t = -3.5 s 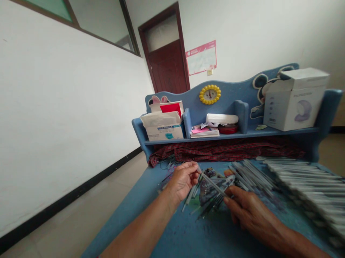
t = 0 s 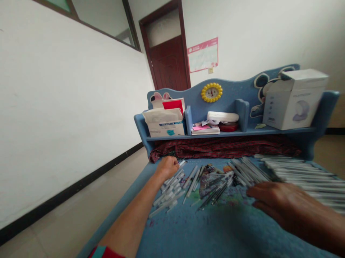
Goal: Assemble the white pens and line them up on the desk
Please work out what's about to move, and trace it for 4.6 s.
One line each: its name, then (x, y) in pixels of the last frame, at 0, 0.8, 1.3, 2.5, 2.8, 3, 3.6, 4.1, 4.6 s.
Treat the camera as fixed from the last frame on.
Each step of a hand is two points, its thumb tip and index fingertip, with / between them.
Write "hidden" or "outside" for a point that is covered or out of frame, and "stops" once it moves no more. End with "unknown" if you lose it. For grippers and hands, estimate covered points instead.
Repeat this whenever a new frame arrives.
left hand: (178, 166)/(179, 168) (175, 168)/(177, 170) (175, 165)/(177, 167) (176, 161)/(178, 157) (173, 163)/(175, 162) (173, 166)/(174, 165) (167, 175)/(169, 177) (174, 176)/(175, 179) (175, 175)/(177, 178)
right hand: (249, 205)/(252, 213) (246, 190)/(244, 192) (249, 186)/(251, 192) (250, 188)/(251, 194) (253, 183)/(253, 188) (253, 182)/(255, 188) (252, 184)/(254, 190) (254, 182)/(257, 189) (249, 185)/(251, 191)

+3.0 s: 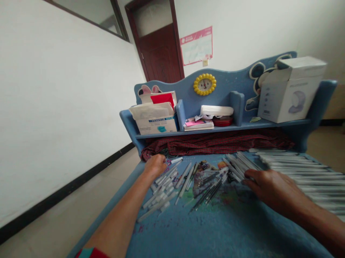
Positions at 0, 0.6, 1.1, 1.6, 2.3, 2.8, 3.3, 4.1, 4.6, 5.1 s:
left hand: (165, 166)/(166, 164) (159, 175)/(160, 177) (166, 176)/(167, 179) (167, 176)/(169, 178) (168, 180)/(169, 182) (170, 187)/(172, 186) (168, 176)/(175, 174) (161, 181)/(163, 179) (166, 189)/(169, 187) (170, 184)/(174, 182)
right hand: (248, 180)/(250, 185) (247, 182)/(249, 187) (249, 180)/(251, 186) (244, 183)/(245, 189) (240, 186)/(242, 191) (243, 185)/(245, 190) (237, 189)/(238, 194) (227, 194)/(231, 200) (227, 198)/(229, 203) (228, 199)/(230, 203)

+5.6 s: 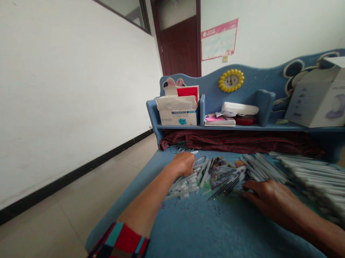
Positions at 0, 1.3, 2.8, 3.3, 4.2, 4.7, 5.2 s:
translucent white pen: hidden (219, 168) (228, 169) (207, 165) (217, 178) (224, 190) (224, 194)
left hand: (188, 170)/(191, 170) (226, 175)/(224, 172) (235, 172)/(234, 174) (215, 162)/(215, 157) (226, 178)/(226, 176) (233, 195)/(235, 194) (233, 200)/(236, 200)
right hand: (246, 192)/(247, 197) (242, 159)/(240, 168) (249, 159)/(241, 162) (252, 174)/(251, 178) (250, 174)/(250, 177) (249, 178)/(252, 174) (250, 187)/(248, 180)

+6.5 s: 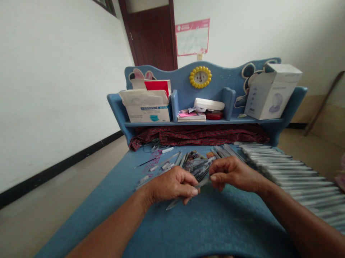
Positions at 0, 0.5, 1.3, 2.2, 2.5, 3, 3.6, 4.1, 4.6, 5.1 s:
translucent white pen: (191, 191) (190, 191) (191, 192) (197, 184) (199, 184) (194, 176) (196, 167) (195, 171) (195, 167) (194, 169)
left hand: (198, 195)/(201, 199) (199, 195)/(200, 199) (199, 196)/(200, 199) (199, 191)/(196, 194) (200, 193)/(199, 192) (186, 167)/(185, 172) (162, 170)/(165, 173) (165, 170)/(166, 173) (170, 162)/(173, 163) (173, 162)/(175, 164)
right hand: (209, 179)/(212, 182) (208, 172)/(216, 186) (207, 176)/(217, 189) (206, 170)/(216, 182) (206, 183)/(204, 183) (213, 181)/(213, 185) (209, 175)/(213, 182) (208, 178)/(210, 184) stops

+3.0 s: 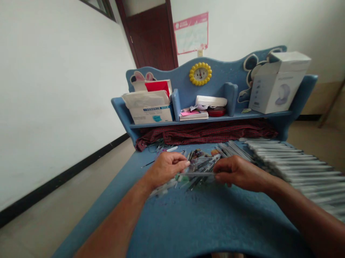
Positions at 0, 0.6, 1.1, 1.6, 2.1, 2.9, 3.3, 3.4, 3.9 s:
translucent white pen: (198, 174) (202, 164) (201, 168) (200, 165) (199, 166) (197, 168) (197, 169) (197, 169) (197, 172)
left hand: (190, 165)/(189, 170) (167, 169)/(170, 171) (170, 169)/(171, 171) (174, 161)/(177, 162) (177, 161)/(180, 163) (180, 163)/(180, 166) (185, 163)/(184, 167) (186, 163)/(184, 167) (188, 165)/(184, 169)
right hand: (217, 178)/(217, 182) (213, 172)/(217, 179) (212, 176)/(215, 182) (211, 172)/(215, 180) (212, 174)/(215, 182) (213, 174)/(214, 182) (206, 174)/(210, 181) (205, 175)/(208, 183) (206, 176)/(207, 185)

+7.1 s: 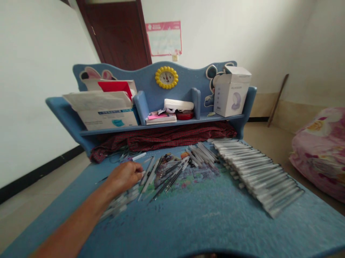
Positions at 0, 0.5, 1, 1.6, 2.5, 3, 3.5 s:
white pen barrel: hidden hidden hidden hidden (146, 173) (149, 175) (152, 170)
left hand: (142, 175)/(143, 176) (141, 169)/(144, 168) (146, 174)/(149, 170) (147, 176)/(149, 173) (145, 175)/(144, 172) (151, 168)/(145, 168) (154, 170)/(152, 169)

